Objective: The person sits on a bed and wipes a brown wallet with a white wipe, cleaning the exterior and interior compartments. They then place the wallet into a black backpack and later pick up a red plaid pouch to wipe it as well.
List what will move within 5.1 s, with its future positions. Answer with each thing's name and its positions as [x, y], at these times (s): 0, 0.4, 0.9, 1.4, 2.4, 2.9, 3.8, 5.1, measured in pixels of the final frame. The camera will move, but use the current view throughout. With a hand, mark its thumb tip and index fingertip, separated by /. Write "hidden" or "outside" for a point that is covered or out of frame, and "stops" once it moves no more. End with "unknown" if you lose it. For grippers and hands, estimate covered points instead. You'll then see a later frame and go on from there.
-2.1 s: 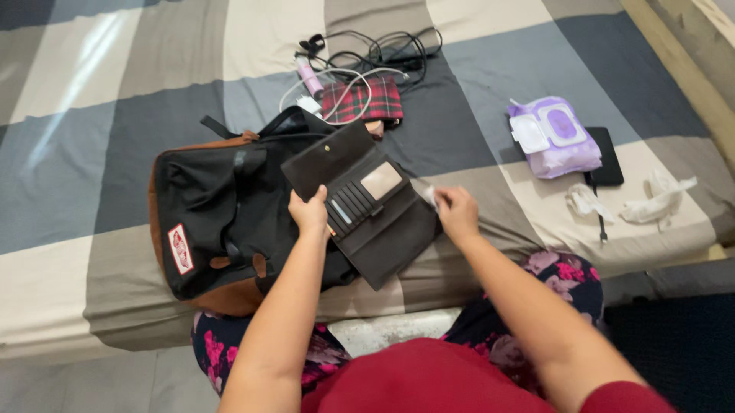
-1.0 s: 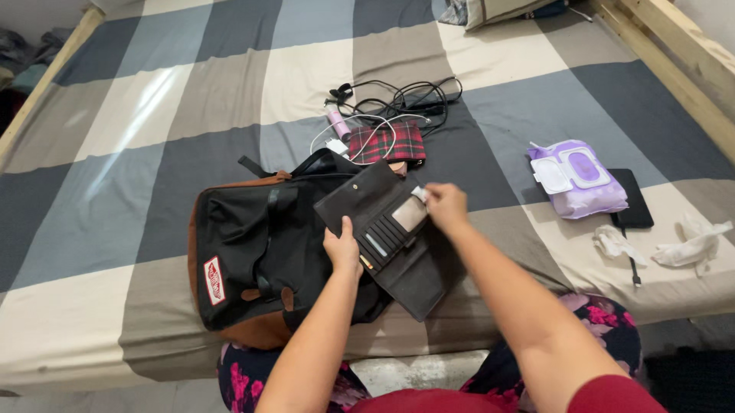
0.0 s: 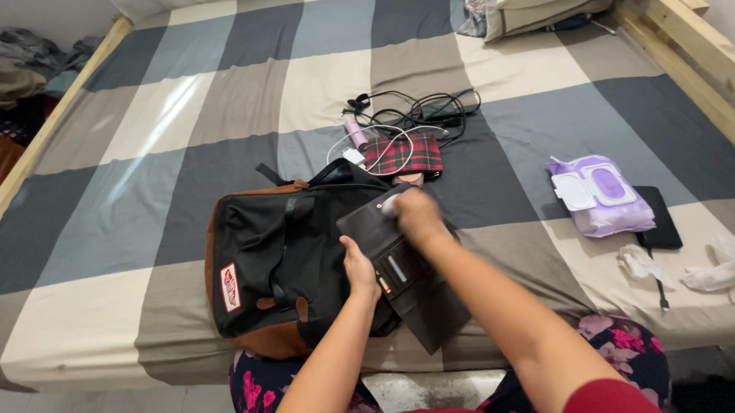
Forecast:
brown leather wallet: [408, 270] [411, 281] [427, 174] [402, 256] [396, 264] [415, 260] [410, 258] [430, 243]
crumpled white wipe: [389, 205] [381, 196] [518, 170] [458, 244] [400, 211] [342, 237] [457, 280] [551, 243]
left hand: [341, 237]/[359, 234] [367, 233]/[379, 248] [393, 205]/[396, 186] [380, 301]/[395, 263] [356, 249]/[352, 235] [362, 246]/[356, 229] [383, 251]/[348, 225] [382, 191]/[356, 172]
right hand: [400, 209]/[394, 208] [389, 197]/[383, 192] [520, 169]/[528, 165] [471, 249]/[465, 240] [409, 217]/[405, 214] [365, 237]/[352, 232] [473, 283]/[464, 279] [488, 195]/[459, 198]

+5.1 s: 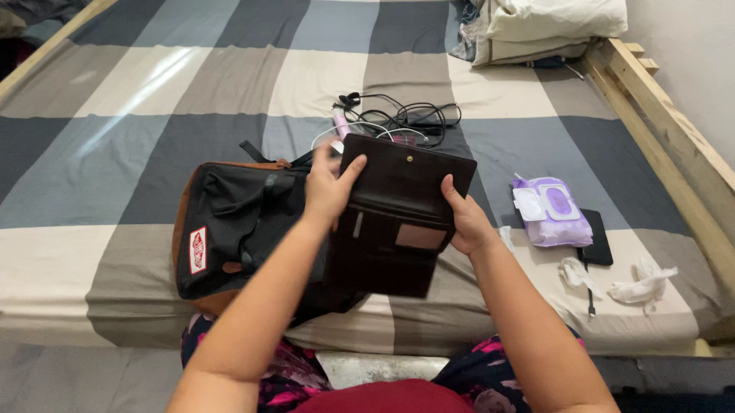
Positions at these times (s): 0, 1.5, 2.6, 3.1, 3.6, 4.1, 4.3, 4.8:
brown leather wallet: [396, 216] [385, 216] [452, 208] [419, 212] [413, 212] [413, 191] [415, 189] [410, 203]
gold and black Cebuana card: hidden [352, 176] [404, 225] [353, 187] [370, 190] [360, 176] [365, 170] [358, 196]
left hand: [361, 160]/[340, 143] [352, 166]/[356, 167] [384, 255]/[393, 257] [338, 192]/[330, 190] [366, 203]/[364, 183] [370, 197]/[352, 170] [380, 196]/[359, 171] [386, 204]/[355, 166]
right hand: [451, 179]/[427, 183] [459, 191]/[419, 188] [499, 201]/[458, 177] [499, 199]/[453, 176] [489, 192]/[440, 174] [495, 180]/[445, 161] [499, 175]/[449, 160] [487, 159]/[447, 161]

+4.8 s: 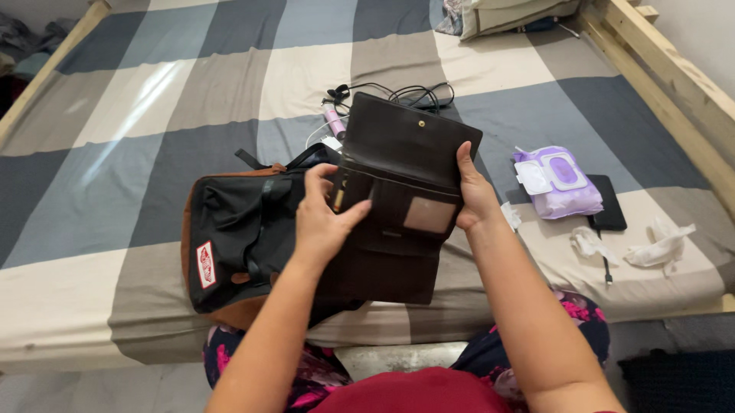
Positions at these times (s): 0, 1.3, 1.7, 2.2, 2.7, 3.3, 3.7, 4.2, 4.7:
brown leather wallet: [394, 197] [373, 181] [372, 200] [361, 202] [352, 205] [349, 201] [355, 202] [349, 202] [345, 202]
left hand: [369, 201]/[333, 167] [351, 200]/[346, 181] [342, 182]/[340, 173] [336, 170]/[342, 171] [328, 168]/[337, 169] [352, 180]/[332, 164] [339, 164]/[339, 160] [341, 166]/[336, 158] [343, 165]/[332, 156]
right hand: [467, 143]/[429, 149] [413, 199]/[400, 186] [414, 188]/[410, 155] [379, 203]/[370, 184] [369, 206]/[359, 168] [362, 207]/[362, 160] [374, 206]/[366, 177] [370, 204]/[361, 182] [361, 201]/[351, 177]

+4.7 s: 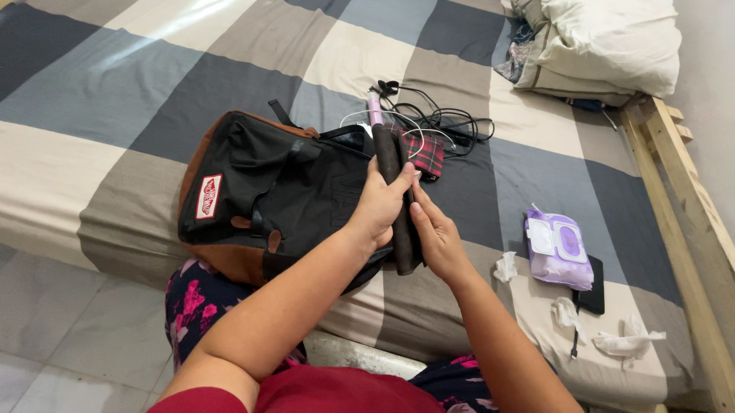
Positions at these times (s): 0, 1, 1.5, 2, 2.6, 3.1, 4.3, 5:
brown leather wallet: [397, 201] [350, 209] [375, 176] [390, 228] [440, 180] [349, 221] [328, 199] [301, 186]
black backpack with brown trim: [285, 198] [306, 205] [311, 202] [316, 218] [319, 214] [324, 215] stops
left hand: [412, 166]/[400, 153] [290, 210]/[281, 194] [278, 200]/[273, 194] [286, 199]/[277, 191] [319, 207]/[318, 200] [309, 229]/[281, 207] [284, 171]/[277, 160] [267, 174]/[282, 155]
right hand: [416, 207]/[413, 180] [360, 199]/[353, 201] [388, 166]/[382, 169] [389, 232]/[411, 232] [455, 176]/[442, 180] [346, 204]/[346, 208] [322, 189]/[332, 185] [295, 165]/[297, 171]

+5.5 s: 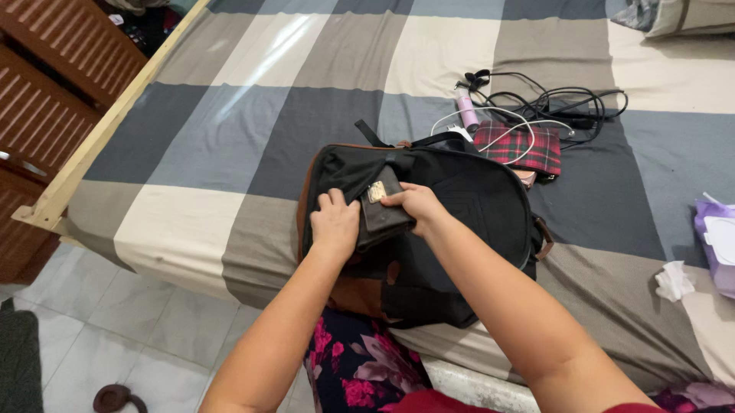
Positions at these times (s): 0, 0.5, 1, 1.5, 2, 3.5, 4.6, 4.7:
brown leather wallet: [384, 209] [383, 208] [398, 192] [397, 188] [394, 171] [380, 208] hidden hidden
left hand: [350, 216]/[352, 210] [384, 275]/[368, 254] [388, 264]/[387, 260] [395, 249]/[381, 239] [401, 211]/[390, 206] [366, 209]/[355, 179] [383, 229]/[364, 198] [375, 223]/[367, 203]
right hand: [387, 199]/[388, 185] [383, 195]/[385, 182] [396, 201]/[398, 183] [382, 212]/[395, 201] [383, 207]/[385, 202] [376, 212]/[390, 210] [387, 276]/[396, 265] [392, 281]/[394, 266]

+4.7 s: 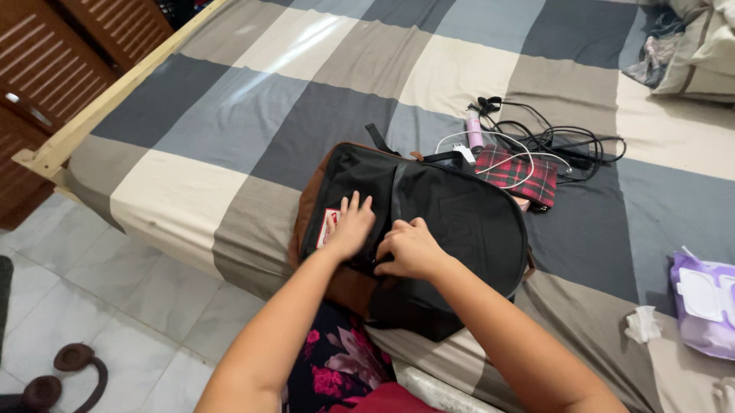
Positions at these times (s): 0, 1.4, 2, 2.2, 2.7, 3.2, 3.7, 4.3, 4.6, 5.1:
black backpack with brown trim: [410, 239] [406, 220] [403, 256] [417, 261] [405, 237] [376, 218] [376, 206] [382, 228] [379, 220] [378, 228]
left hand: [371, 220]/[367, 200] [417, 275]/[427, 251] [462, 332]/[462, 313] [350, 195]/[337, 182] [329, 168]/[320, 171] [405, 137]/[387, 124] [327, 251]/[327, 232] [324, 148]/[319, 145] [378, 185]/[380, 153] [343, 172]/[369, 146]
right hand: [379, 277]/[384, 263] [491, 251]/[494, 239] [518, 269]/[546, 265] [556, 225]/[562, 228] [531, 196]/[552, 207] [448, 233]/[445, 240] [445, 189]/[437, 178] [432, 153]/[429, 150] [421, 207]/[421, 193] [412, 308]/[414, 297]

